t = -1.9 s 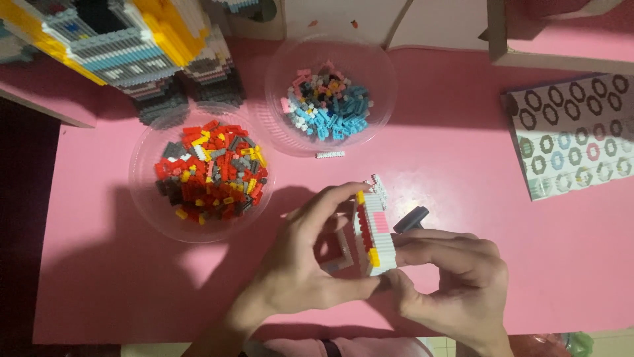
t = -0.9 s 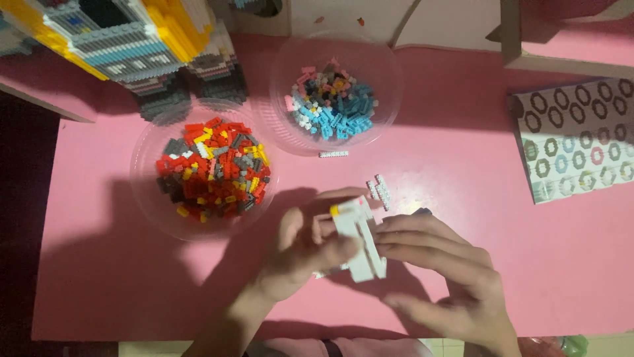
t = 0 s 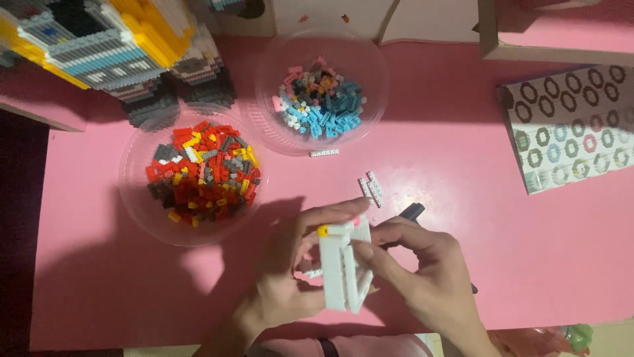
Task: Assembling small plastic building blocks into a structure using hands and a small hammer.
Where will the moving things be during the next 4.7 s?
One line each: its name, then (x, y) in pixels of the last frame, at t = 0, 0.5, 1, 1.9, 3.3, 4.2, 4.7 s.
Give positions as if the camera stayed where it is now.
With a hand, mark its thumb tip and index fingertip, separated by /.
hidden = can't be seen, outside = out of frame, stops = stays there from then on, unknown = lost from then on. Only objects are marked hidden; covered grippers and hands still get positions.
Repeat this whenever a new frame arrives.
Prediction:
white block frame with yellow corners and red strip: (339, 266) (342, 275) (331, 244) (355, 260) (365, 229) stops
thin white block frame with pink section: (361, 264) (370, 275) (401, 235) (420, 213) (404, 282) (408, 299) (398, 285)
left hand: (366, 288)/(349, 217) (369, 281)/(349, 226) (368, 280)/(338, 197) (369, 291)/(333, 220) (382, 287)/(375, 282) (392, 317)/(385, 288) (388, 310)/(384, 300)
right hand: (361, 247)/(360, 253) (369, 241)/(363, 253) (412, 210)/(405, 224) (445, 211)/(447, 218) (401, 269)/(420, 259) (430, 304)/(428, 287) (416, 293)/(412, 294)

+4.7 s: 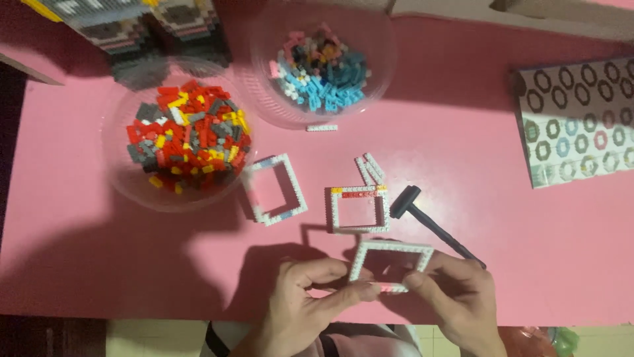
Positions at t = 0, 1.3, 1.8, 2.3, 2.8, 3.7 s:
thin white block frame with pink section: (390, 266) (356, 260) (351, 260) (348, 258) (361, 262) (340, 264)
left hand: (377, 289)/(374, 280) (338, 246)/(354, 231) (336, 233)/(348, 258) (335, 238)/(351, 242) (347, 256)/(357, 247) (326, 259)/(326, 245)
right hand: (408, 276)/(403, 278) (374, 245)/(361, 236) (362, 242)/(357, 227) (360, 242)/(353, 229) (359, 256)/(356, 236) (356, 267)/(356, 249)

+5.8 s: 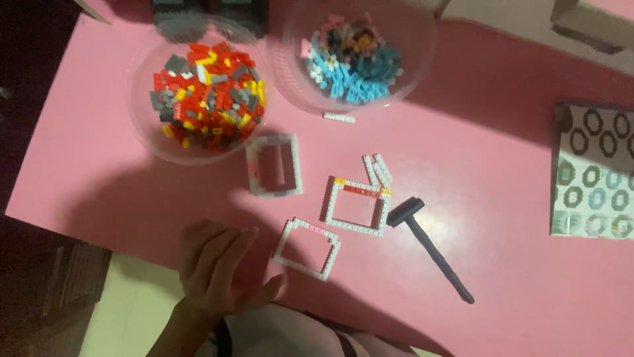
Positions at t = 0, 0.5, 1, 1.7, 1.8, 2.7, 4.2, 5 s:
thin white block frame with pink section: (307, 249) (307, 249) (307, 249) (305, 298) (303, 310) (295, 294) (312, 284) (319, 260)
left hand: (281, 274)/(250, 236) (272, 284)/(251, 245) (292, 287)/(263, 235) (276, 312)/(275, 299) (273, 308)/(275, 303) (279, 270)/(286, 283) (223, 277)/(211, 273) (230, 246)/(245, 256)

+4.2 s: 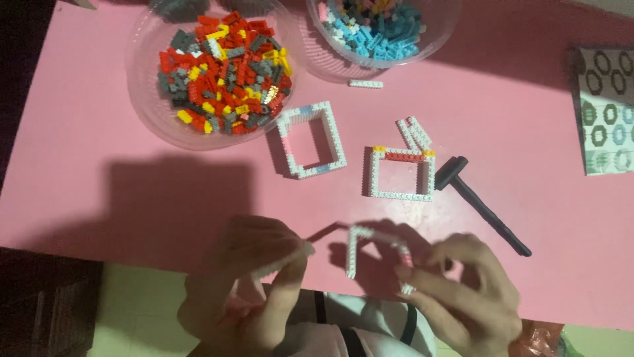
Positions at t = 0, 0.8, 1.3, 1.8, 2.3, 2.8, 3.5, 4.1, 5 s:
thin white block frame with pink section: (380, 253) (378, 230) stops
long white block strip: (277, 265) hidden hidden (288, 210) stops
left hand: (305, 248)/(292, 244) (290, 223)/(309, 231) (261, 215)/(278, 203) (267, 224)/(253, 191) (217, 109)/(178, 70) (198, 110)/(172, 80) (194, 115)/(172, 85) (199, 114)/(176, 106) (192, 53)/(194, 60)
right hand: (403, 290)/(407, 275) (437, 213)/(436, 187) outside/(322, 7) (236, 53)/(257, 61) (198, 40)/(188, 43) (198, 53)/(200, 51) (195, 57)/(188, 57) (221, 54)/(206, 37) (213, 36)/(222, 33)

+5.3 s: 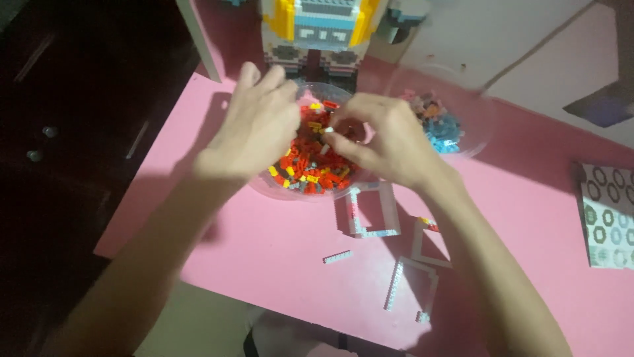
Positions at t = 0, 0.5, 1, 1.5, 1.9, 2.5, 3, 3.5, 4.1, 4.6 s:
thin white block frame with pink section: (411, 286) (411, 286) (411, 286) (411, 286) (411, 286) (411, 286) (411, 286) (413, 276) (413, 270) (413, 270)
tiny white block: hidden (295, 130) (311, 174) (330, 227) (348, 278) (398, 305) (447, 333) (424, 311) (402, 291) (393, 291)
tiny white block: (329, 130) hidden hidden hidden hidden hidden hidden (472, 308) hidden hidden
left hand: (288, 121)/(285, 121) (294, 128)/(284, 127) (300, 118)/(293, 121) (325, 237)/(341, 217) (352, 283)/(358, 278) (383, 287)/(378, 302) outside/(443, 335) (453, 321)/(439, 330) (382, 276)/(394, 289) (396, 286)/(378, 262)
right hand: (329, 135)/(335, 134) (409, 121)/(407, 135) (476, 98)/(471, 113) (451, 84)/(435, 86) (423, 95)/(423, 92) (454, 118)/(447, 113) (458, 346)/(461, 337) (473, 311)/(475, 300) (470, 306)/(480, 294) (401, 232)/(401, 225)

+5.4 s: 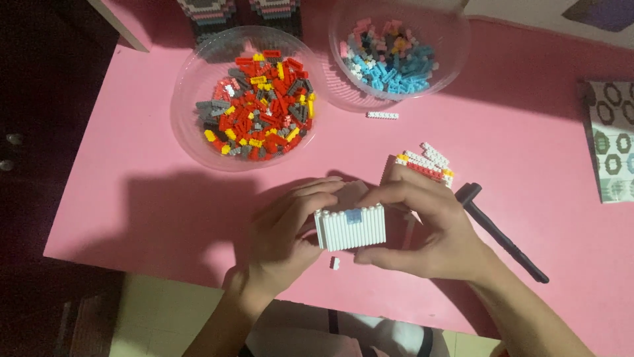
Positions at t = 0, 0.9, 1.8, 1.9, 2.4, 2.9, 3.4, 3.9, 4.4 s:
tall white block frame with blue and pink patches: (351, 217) (359, 220) (357, 220) (357, 221) (358, 221) (358, 219) (358, 219) (361, 207) (362, 197)
left hand: (336, 210)/(332, 201) (336, 215)/(341, 200) (335, 210)/(337, 199) (328, 214)/(335, 200) (333, 211)/(338, 201) (335, 206)/(337, 200) (345, 209)/(338, 196) (369, 260)/(334, 166) (367, 232)/(340, 153)
right hand: (354, 258)/(357, 207) (374, 250)/(353, 229) (392, 243)/(380, 224) (390, 242)/(378, 226) (374, 245)/(350, 228) (371, 245)/(353, 226) (366, 234)/(365, 206) (378, 223)/(372, 214) (385, 220)/(378, 207)

